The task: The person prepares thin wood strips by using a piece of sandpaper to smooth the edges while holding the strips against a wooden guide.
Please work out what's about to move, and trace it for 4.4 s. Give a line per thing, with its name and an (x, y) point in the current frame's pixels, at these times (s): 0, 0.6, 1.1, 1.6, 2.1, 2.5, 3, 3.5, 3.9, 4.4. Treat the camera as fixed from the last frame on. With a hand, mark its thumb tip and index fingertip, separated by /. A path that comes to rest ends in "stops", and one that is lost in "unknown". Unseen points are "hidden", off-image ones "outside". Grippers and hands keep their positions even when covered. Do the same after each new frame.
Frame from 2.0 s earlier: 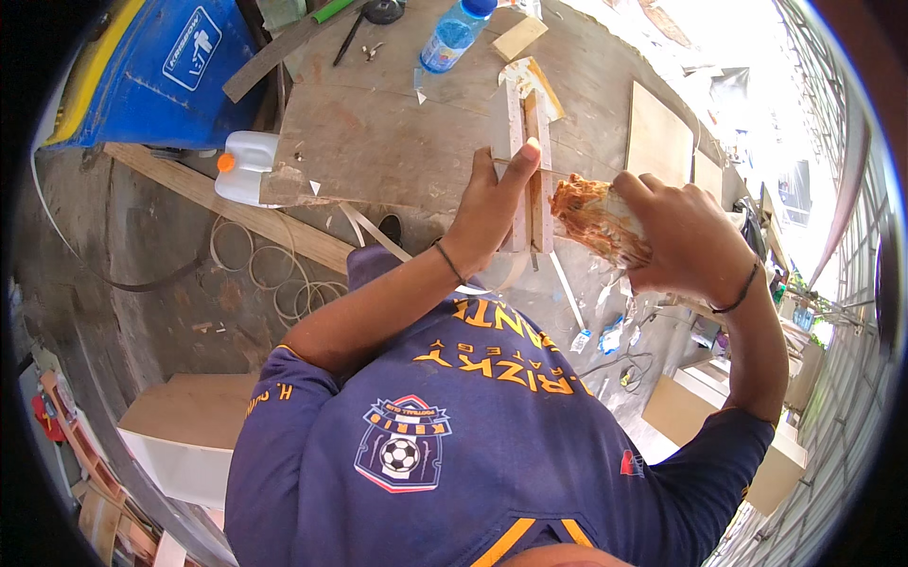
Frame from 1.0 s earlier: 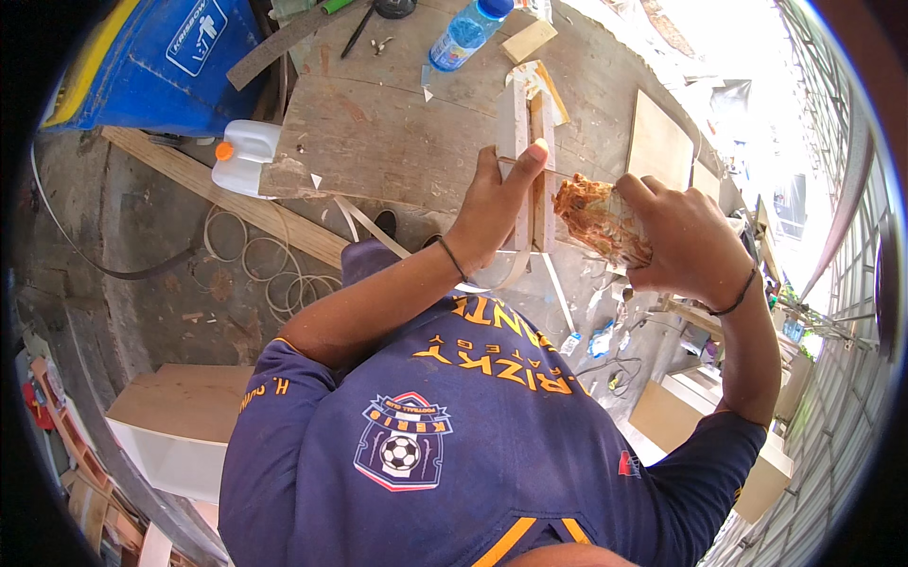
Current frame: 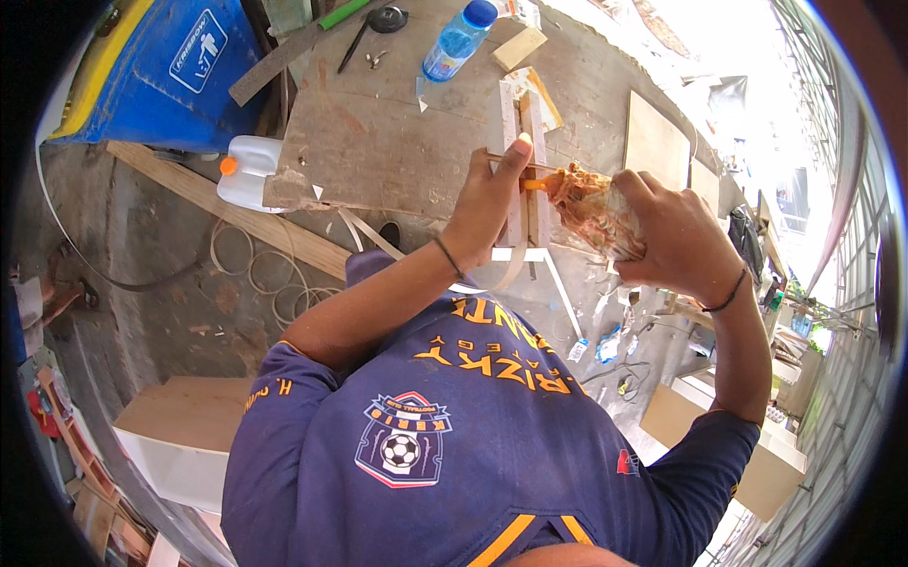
glue-crusted plastic bottle: (602, 214) (591, 221) (598, 229) (610, 225) (628, 215) (646, 200) (624, 134) (527, 52) (524, 73) (524, 73)
wooden channel guide with cross plate: (525, 164) (514, 161) (511, 160) (517, 164) (511, 160) (511, 159) (471, 148) (449, 179) (565, 192) (675, 280)
long thin wood strip: (518, 255) (509, 249) (502, 249) (501, 244) (493, 241) (493, 231) (458, 218) (411, 256) (520, 254) (615, 328)
left hand: (517, 142)/(523, 152) (503, 130)/(528, 141) (504, 128)/(527, 146) (508, 131)/(530, 152) (504, 131)/(522, 156) (502, 126)/(523, 157) (474, 131)/(484, 153) (456, 178)/(458, 185) (579, 193)/(567, 190) (670, 307)/(670, 268)
right hand: (631, 258)/(625, 192) (591, 265)/(608, 196) (583, 267)/(617, 199) (584, 262)/(631, 198) (597, 251)/(651, 189) (613, 235)/(671, 171) (600, 152)/(647, 110) (506, 66)/(554, 40) (593, 148)/(605, 128) (613, 318)/(595, 318)

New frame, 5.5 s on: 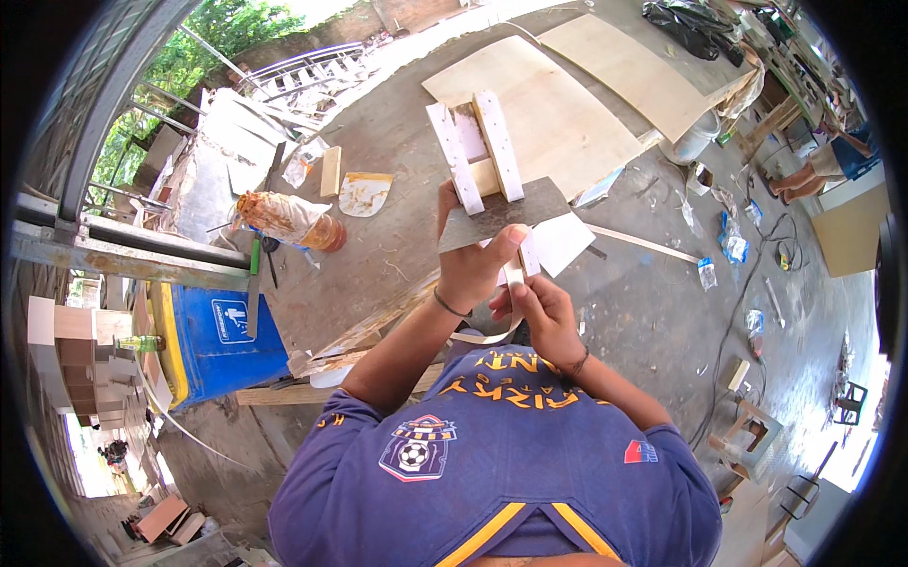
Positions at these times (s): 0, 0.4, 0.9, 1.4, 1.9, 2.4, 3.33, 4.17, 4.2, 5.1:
wooden channel guide with cross plate: (488, 193) (486, 202) (490, 192) (493, 190) (515, 170) (565, 179) (544, 183) stops
long thin wood strip: (515, 276) (513, 269) (515, 259) (515, 255) (534, 250) (563, 258) (538, 246) (540, 239) (543, 242) (542, 231)
left hand: (522, 227)/(481, 180) (513, 226)/(479, 188) (519, 214)/(484, 182) (511, 196)/(485, 177) (530, 187)/(509, 166) (581, 195)/(565, 172) (558, 193)/(546, 182) (553, 177)/(548, 172) (557, 182)/(551, 176) (556, 182)/(555, 185)
right hand: (517, 283)/(505, 298) (516, 283)/(507, 299) (519, 269)/(508, 287) (520, 269)/(509, 286) (536, 270)/(524, 284) (561, 278)/(544, 289) (536, 269)/(523, 281) (534, 263)/(520, 275) (536, 259)/(522, 270) (535, 255)/(523, 265)

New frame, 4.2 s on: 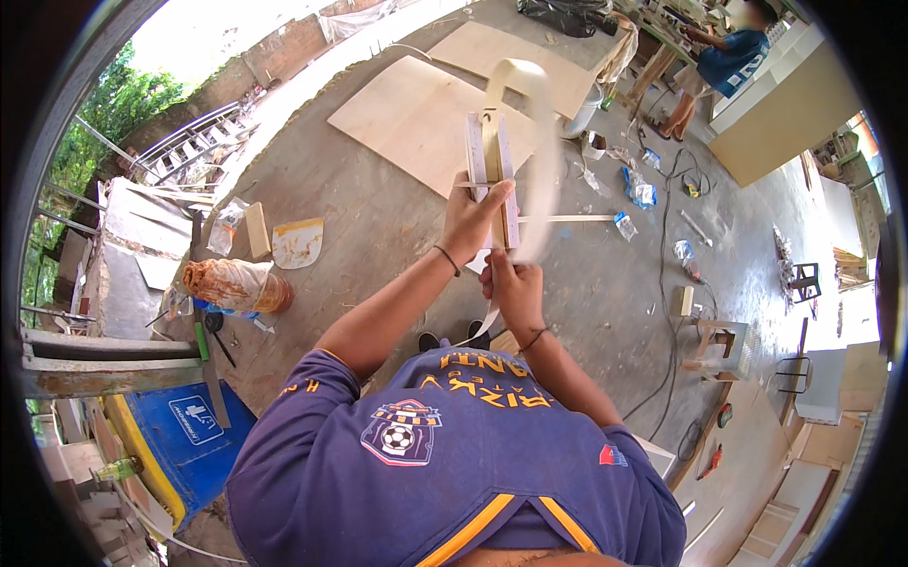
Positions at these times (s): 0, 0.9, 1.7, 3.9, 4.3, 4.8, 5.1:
wooden channel guide with cross plate: (492, 181) (482, 183) (456, 177) (428, 163) (413, 159) (415, 157) (408, 163)
long thin wood strip: (498, 234) (491, 225) (485, 221) (448, 199) (437, 212) (437, 214) (429, 224)
left hand: (499, 176)/(487, 173) (493, 177)/(489, 182) (471, 171)/(464, 176) (440, 153)/(419, 162) (427, 151)/(414, 158) (429, 150)/(413, 157) (420, 156)/(410, 162)
right hand: (495, 251)/(484, 265) (492, 248)/(482, 262) (496, 241)/(486, 258) (449, 226)/(440, 240) (446, 228)/(442, 250) (446, 225)/(438, 245) (440, 245)/(431, 264)

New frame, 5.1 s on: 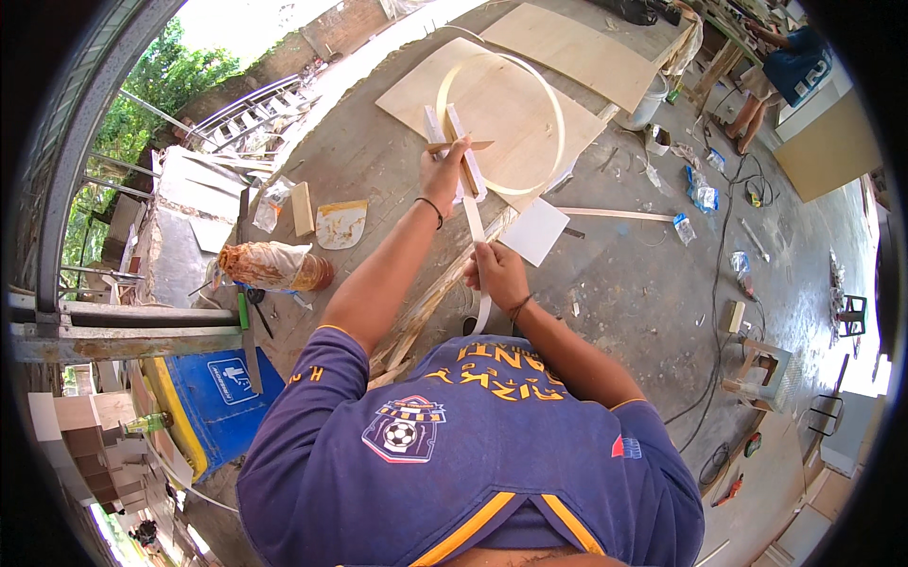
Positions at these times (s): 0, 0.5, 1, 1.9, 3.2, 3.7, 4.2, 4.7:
wooden channel guide with cross plate: (455, 150) (448, 147) (463, 156) (437, 147) (424, 156) (402, 149) stops
long thin wood strip: (472, 215) (472, 196) (477, 193) (454, 181) (446, 210) (431, 204) (419, 206) (418, 199)
left hand: (467, 144)/(459, 149) (451, 135)/(454, 146) (475, 152)/(463, 155) (450, 136)/(431, 142) (435, 149)/(429, 152) (404, 137)/(402, 145) stops
right hand: (481, 239)/(472, 257) (479, 218)/(472, 242) (481, 209)/(471, 228) (460, 195)/(453, 215) (455, 226)/(449, 248) (444, 226)/(439, 246) (426, 220)/(422, 240) (423, 213)/(419, 231)

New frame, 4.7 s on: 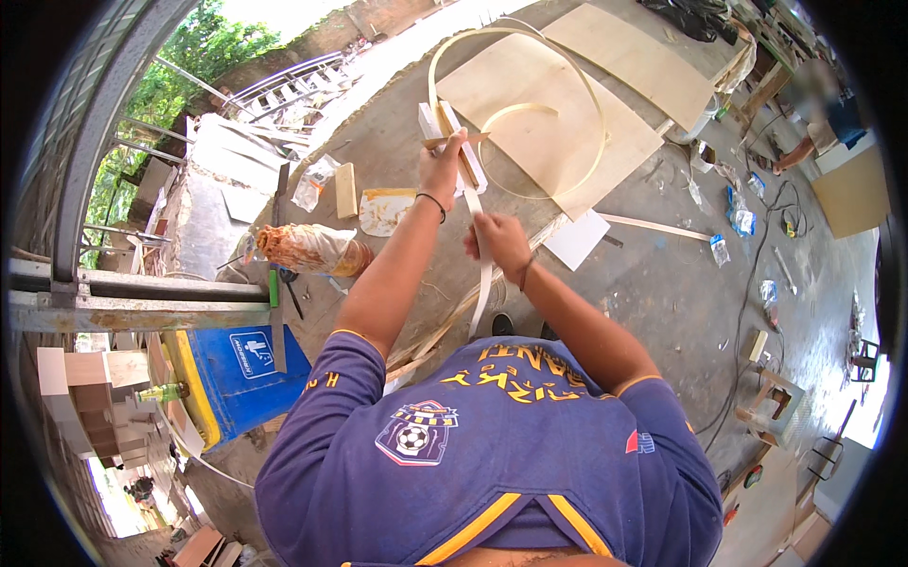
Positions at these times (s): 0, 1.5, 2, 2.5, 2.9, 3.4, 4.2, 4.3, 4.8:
wooden channel guide with cross plate: (451, 146) (457, 158) (464, 145) (471, 158) (473, 163) (482, 176) (492, 164) (505, 169) (518, 172)
long thin wood strip: (471, 197) (465, 227) (473, 223) (478, 233) (481, 236) (490, 248) (500, 231) (509, 228) (522, 218)
left hand: (462, 133)/(452, 141) (464, 151)/(468, 159) (472, 135)/(475, 147) (479, 146)/(482, 158) (480, 153)/(484, 162) (490, 162)/(493, 174) (502, 152)/(502, 165) (516, 158)/(514, 169) (531, 167)/(526, 174)
right hand: (476, 212)/(470, 230) (469, 257)/(458, 274) (477, 248)/(466, 267) (479, 257)/(469, 278) (483, 265)/(474, 283) (491, 274)/(480, 295) (506, 254)/(494, 277) (512, 245)/(499, 266) (524, 229)/(509, 247)

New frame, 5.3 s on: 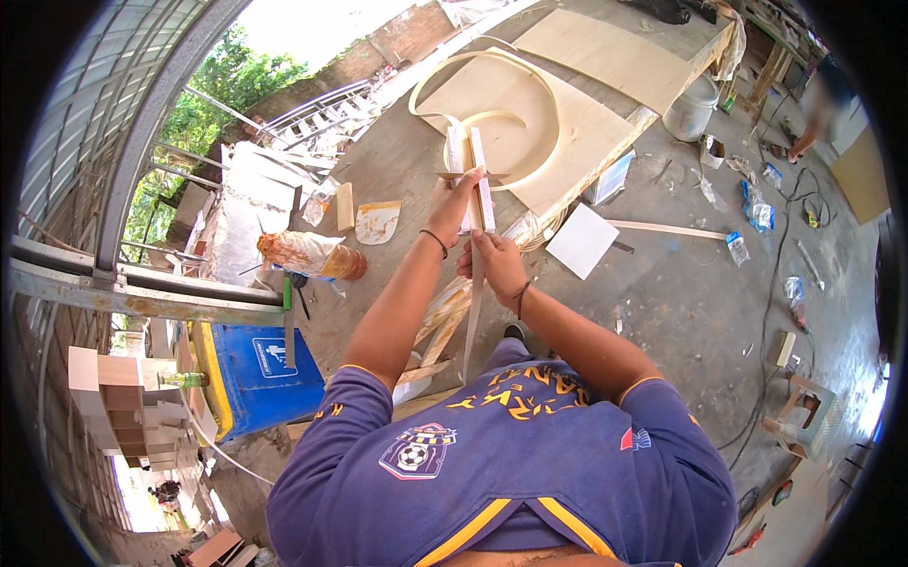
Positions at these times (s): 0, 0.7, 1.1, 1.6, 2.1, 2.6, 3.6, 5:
wooden channel guide with cross plate: (470, 177) (476, 178) (476, 182) (471, 183) (478, 173) (490, 176) (497, 172) (453, 251)
long thin wood strip: (477, 220) (481, 223) (479, 227) (475, 237) (479, 239) (489, 239) (483, 239) (462, 215)
left hand: (478, 170)/(481, 177) (481, 171)/(482, 176) (481, 173)/(486, 183) (478, 177)/(481, 185) (484, 162)/(490, 176) (500, 175)/(499, 184) (497, 170)/(504, 171) (421, 241)/(474, 256)
right hand: (478, 232)/(467, 250) (479, 236)/(469, 253) (477, 238)/(467, 256) (475, 249)/(466, 267) (478, 266)/(468, 282) (487, 254)/(474, 269) (478, 262)/(466, 280) (502, 131)/(465, 116)

